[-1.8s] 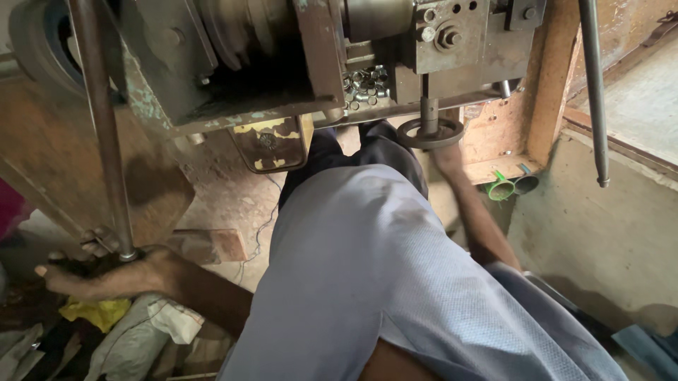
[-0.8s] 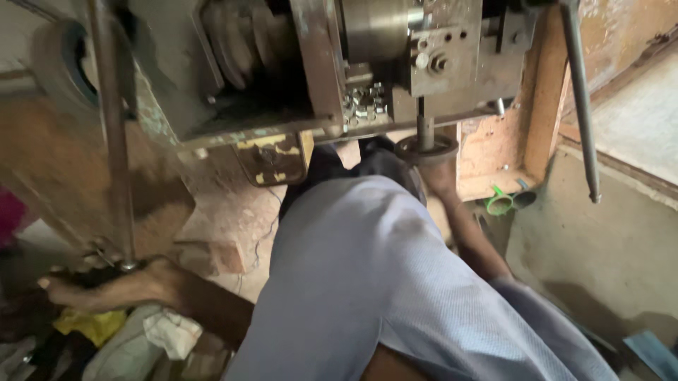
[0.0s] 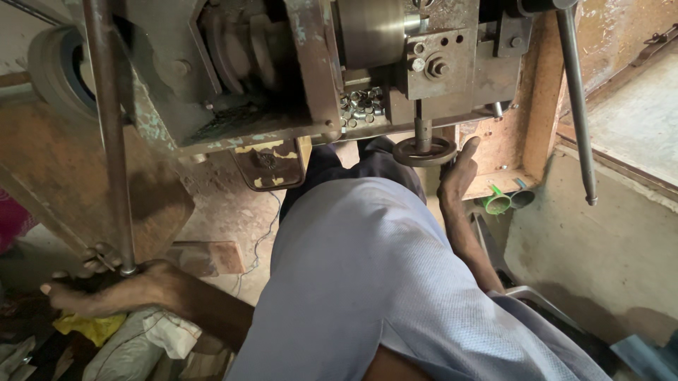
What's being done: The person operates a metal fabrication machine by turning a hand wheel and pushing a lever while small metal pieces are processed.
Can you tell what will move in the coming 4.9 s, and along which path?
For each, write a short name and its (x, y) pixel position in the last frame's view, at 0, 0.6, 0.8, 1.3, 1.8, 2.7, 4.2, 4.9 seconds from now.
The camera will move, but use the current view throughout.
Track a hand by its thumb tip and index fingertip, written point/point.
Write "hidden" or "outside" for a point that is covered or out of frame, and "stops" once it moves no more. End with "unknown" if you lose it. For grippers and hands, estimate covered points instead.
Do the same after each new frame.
left hand: (61, 302)/(55, 273) (108, 268)/(55, 278) (160, 271)/(64, 292) (91, 295)/(50, 281) (58, 295)/(57, 269) (93, 290)/(58, 278) (58, 296)/(47, 276) (59, 304)/(45, 277)
right hand: (478, 140)/(446, 164) (432, 155)/(428, 157) (410, 171)/(406, 168) (406, 171)/(403, 172) (437, 155)/(423, 173) (421, 155)/(412, 162) (445, 147)/(426, 150) (470, 139)/(438, 159)

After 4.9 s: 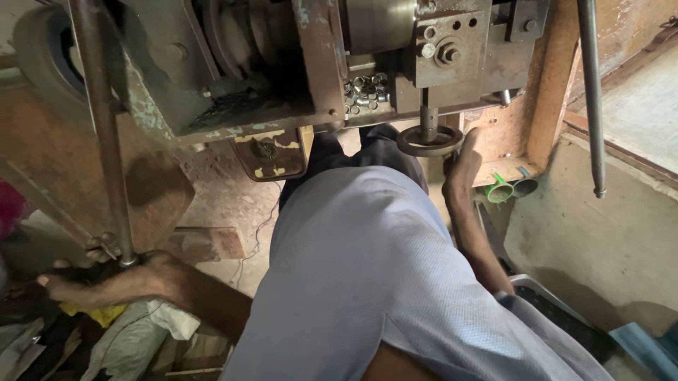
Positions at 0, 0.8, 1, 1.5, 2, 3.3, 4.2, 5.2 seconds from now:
left hand: (60, 297)/(45, 268) (78, 298)/(56, 279) (58, 296)/(43, 271) (53, 290)/(56, 260) (55, 289)/(58, 261) (126, 277)/(47, 286) (56, 290)/(57, 261) (103, 285)/(51, 280)
right hand: (479, 131)/(445, 151) (420, 147)/(414, 139) (401, 151)/(406, 151) (414, 156)/(409, 158) (485, 130)/(450, 153) (402, 159)/(406, 154) (482, 130)/(446, 147) (408, 159)/(408, 149)

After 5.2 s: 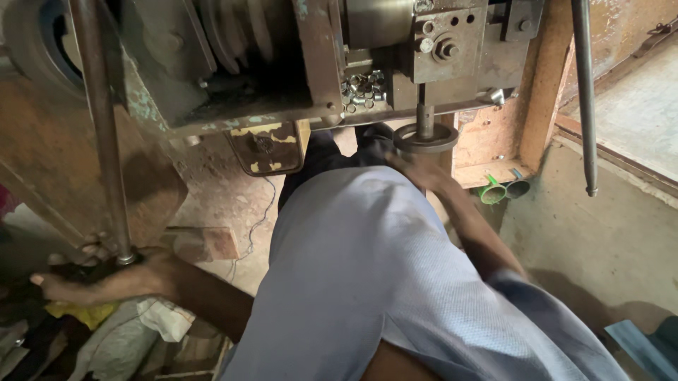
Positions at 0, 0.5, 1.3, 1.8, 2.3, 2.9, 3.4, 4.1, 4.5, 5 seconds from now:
left hand: (98, 281)/(42, 277) (55, 295)/(28, 274) (52, 294)/(38, 259) (65, 290)/(33, 268) (85, 291)/(37, 272) (72, 285)/(38, 268) (51, 291)/(45, 261) (129, 286)/(56, 286) (91, 295)/(43, 271) (73, 282)/(48, 271)
right hand: (405, 158)/(405, 148) (419, 158)/(415, 148) (479, 130)/(445, 148) (463, 136)/(436, 145) (415, 164)/(411, 162) (426, 158)/(420, 158) (468, 137)/(439, 136) (469, 131)/(441, 154) (442, 147)/(434, 146) (413, 146)/(401, 140)

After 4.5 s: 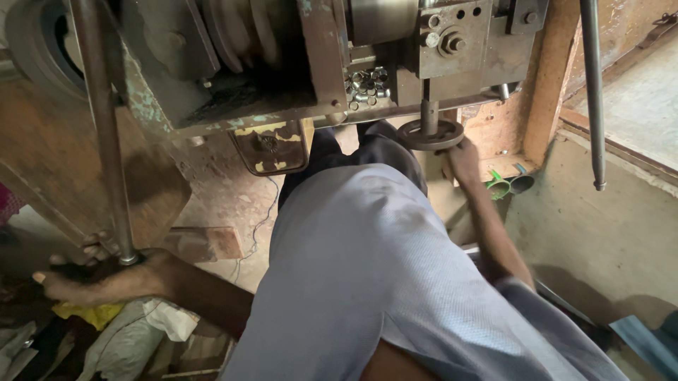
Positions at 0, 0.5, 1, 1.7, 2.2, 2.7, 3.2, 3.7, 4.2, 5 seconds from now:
left hand: (93, 295)/(45, 272) (75, 283)/(49, 272) (44, 293)/(43, 260) (67, 297)/(38, 267) (87, 286)/(43, 272) (107, 257)/(59, 278) (89, 292)/(40, 279) (134, 277)/(55, 281) (87, 285)/(42, 273) (101, 263)/(63, 273)
right hand: (443, 142)/(435, 141) (414, 142)/(402, 136) (405, 152)/(403, 146) (481, 124)/(443, 141) (407, 139)/(409, 133) (415, 140)/(406, 137) (421, 141)/(420, 135) (482, 126)/(444, 132) (476, 127)/(442, 140) (415, 143)/(408, 138)

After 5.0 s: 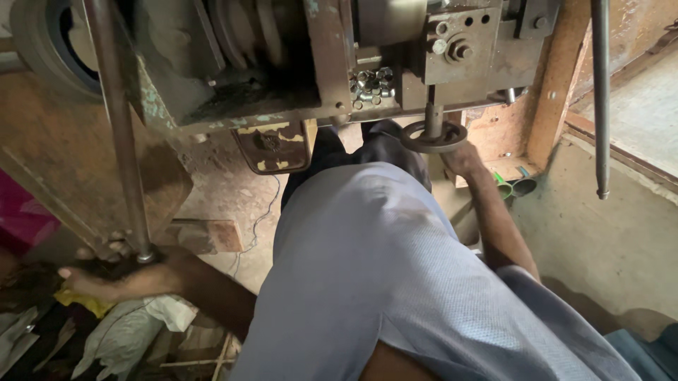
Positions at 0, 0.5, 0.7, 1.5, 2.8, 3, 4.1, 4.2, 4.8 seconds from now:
left hand: (108, 256)/(70, 264) (99, 272)/(39, 270) (103, 269)/(47, 270) (67, 287)/(59, 251) (53, 279)/(65, 255) (56, 283)/(64, 251) (83, 289)/(55, 265) (100, 281)/(51, 269) (100, 267)/(47, 272)
right hand: (422, 141)/(415, 136) (440, 139)/(437, 130) (424, 142)/(422, 144) (490, 125)/(451, 137) (441, 141)/(438, 134) (415, 147)/(423, 132) (411, 139)/(411, 135) (440, 143)/(436, 143) (415, 153)/(410, 141)

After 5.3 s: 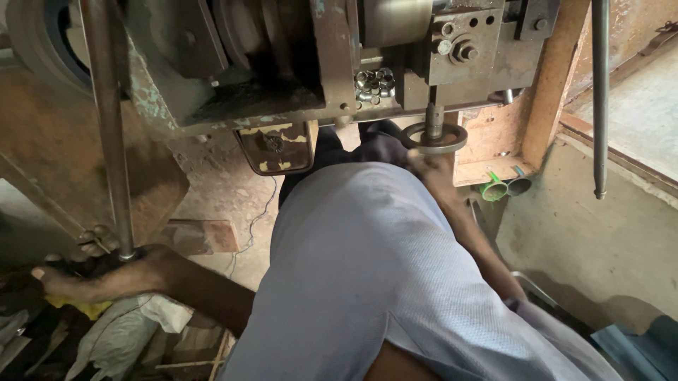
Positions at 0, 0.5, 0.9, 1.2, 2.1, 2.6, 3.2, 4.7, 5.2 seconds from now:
left hand: (105, 259)/(49, 274) (86, 290)/(41, 261) (60, 286)/(65, 249) (85, 271)/(44, 260) (99, 264)/(41, 268) (128, 255)/(56, 277) (53, 284)/(52, 249) (62, 290)/(45, 259) (59, 292)/(63, 251)
right hand: (419, 149)/(420, 144) (495, 129)/(449, 137) (452, 138)/(431, 141) (447, 145)/(438, 144) (427, 145)/(424, 134) (492, 131)/(453, 137) (407, 140)/(408, 132) (487, 132)/(448, 137) (486, 131)/(447, 138)

